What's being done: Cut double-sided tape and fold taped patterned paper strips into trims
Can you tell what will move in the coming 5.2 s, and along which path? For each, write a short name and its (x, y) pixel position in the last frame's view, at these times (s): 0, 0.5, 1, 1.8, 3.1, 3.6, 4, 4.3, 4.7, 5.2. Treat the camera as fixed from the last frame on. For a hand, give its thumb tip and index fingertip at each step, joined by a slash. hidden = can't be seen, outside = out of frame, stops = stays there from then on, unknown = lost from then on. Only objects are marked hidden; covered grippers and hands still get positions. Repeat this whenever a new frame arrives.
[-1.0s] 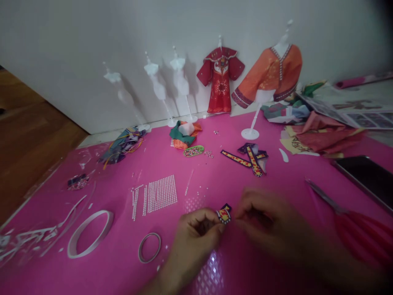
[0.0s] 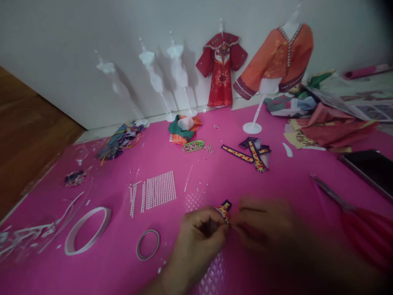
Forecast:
purple and yellow patterned strip with pearl trim: (224, 211) (224, 211) (224, 211) (224, 211) (225, 213) (228, 231) (231, 219) (230, 220) (233, 223) (233, 223)
left hand: (228, 227)/(226, 236) (227, 227)/(226, 235) (229, 229)/(227, 235) (229, 227)/(227, 233) (220, 220)/(222, 234) (223, 231)/(222, 244) (224, 226)/(224, 227) (225, 223)/(223, 229) (226, 229)/(223, 234) (228, 228)/(223, 231)
right hand: (239, 219)/(240, 237) (239, 220)/(240, 237) (240, 221)/(239, 236) (242, 221)/(240, 232) (238, 215)/(228, 218) (229, 223)/(234, 228) (230, 215)/(238, 220) (230, 216)/(238, 221) (229, 228)/(233, 228) (231, 225)/(233, 229)

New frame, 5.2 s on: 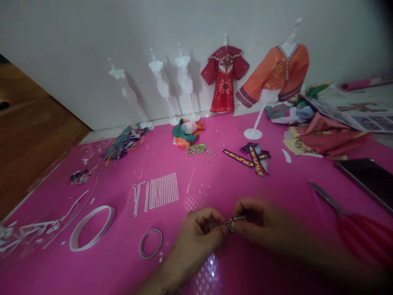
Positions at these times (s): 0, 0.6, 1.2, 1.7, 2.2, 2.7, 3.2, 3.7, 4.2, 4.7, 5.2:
purple and yellow patterned strip with pearl trim: (234, 223) (233, 223) (234, 230) (236, 232) (238, 238) (236, 241) (236, 239) (235, 237) (234, 233) stops
left hand: (229, 227)/(225, 231) (231, 227)/(225, 231) (230, 229)/(227, 235) (232, 230)/(227, 237) (234, 234)/(232, 241) (231, 238)/(231, 245) (229, 237)/(231, 244) (230, 233)/(228, 241) (232, 229)/(228, 235) (230, 229)/(227, 234) (230, 225)/(225, 230)
right hand: (232, 225)/(234, 229) (232, 224)/(233, 228) (235, 227)/(236, 230) (236, 228)/(235, 232) (238, 231)/(238, 234) (241, 234)/(241, 237) (240, 232)/(241, 237) (237, 230)/(237, 233) (235, 229)/(237, 233) (236, 229)/(236, 233) (241, 224)/(242, 231)

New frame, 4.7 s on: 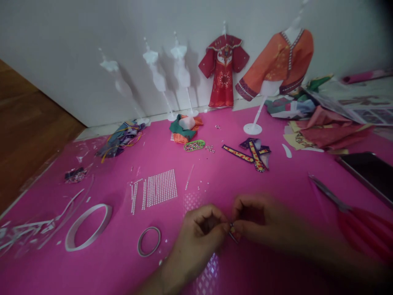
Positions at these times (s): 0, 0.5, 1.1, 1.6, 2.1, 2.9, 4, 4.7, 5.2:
right hand: (236, 226)/(235, 230) (241, 221)/(242, 228) (239, 217)/(239, 231) (242, 218)/(242, 229) (241, 214)/(243, 226) (242, 216)/(242, 229) (236, 222)/(237, 227) (240, 221)/(237, 227) (239, 220)/(237, 227)

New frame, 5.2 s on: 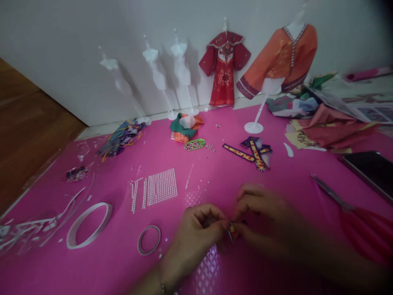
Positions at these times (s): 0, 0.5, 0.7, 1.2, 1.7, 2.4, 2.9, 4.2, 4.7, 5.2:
right hand: (239, 219)/(237, 226) (240, 221)/(237, 227) (240, 221)/(238, 228) (239, 221)/(240, 228) (240, 222)/(240, 229) (239, 223)/(239, 230) (235, 216)/(240, 226) (234, 215)/(239, 225) (232, 216)/(238, 224) (231, 222)/(236, 227)

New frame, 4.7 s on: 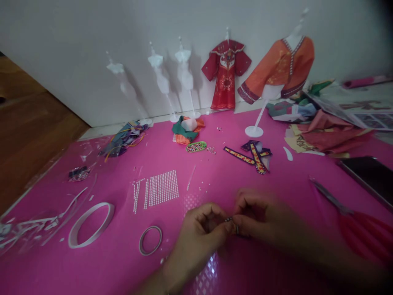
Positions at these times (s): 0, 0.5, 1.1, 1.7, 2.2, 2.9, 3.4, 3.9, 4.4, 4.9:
purple and yellow patterned strip with pearl trim: (233, 226) (231, 227) (231, 228) (236, 223) (241, 233) (238, 224) (239, 223) (233, 219) (233, 222) (236, 227)
right hand: (233, 217)/(239, 225) (232, 223)/(237, 228) (233, 227)/(237, 229) (233, 226)/(240, 225) (238, 235)/(242, 232) (238, 226)/(242, 228) (239, 225)/(243, 227) (235, 217)/(238, 221) (232, 219)/(236, 222) (231, 219)/(239, 224)

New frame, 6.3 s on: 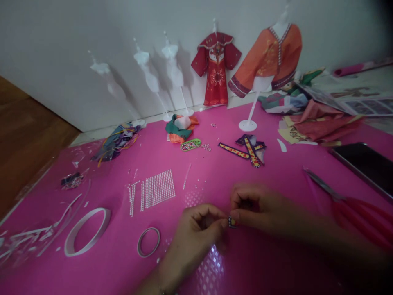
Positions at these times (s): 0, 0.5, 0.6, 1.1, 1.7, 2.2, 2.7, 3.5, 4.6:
purple and yellow patterned strip with pearl trim: (232, 221) (231, 221) (230, 222) (231, 225) (233, 229) stops
left hand: (230, 221)/(228, 225) (229, 220)/(225, 225) (230, 221)/(226, 226) (230, 225)/(227, 230) stops
right hand: (231, 215)/(236, 220) (231, 218)/(233, 218) (230, 219)/(234, 220) (233, 221)/(236, 224) (234, 226)/(237, 225) stops

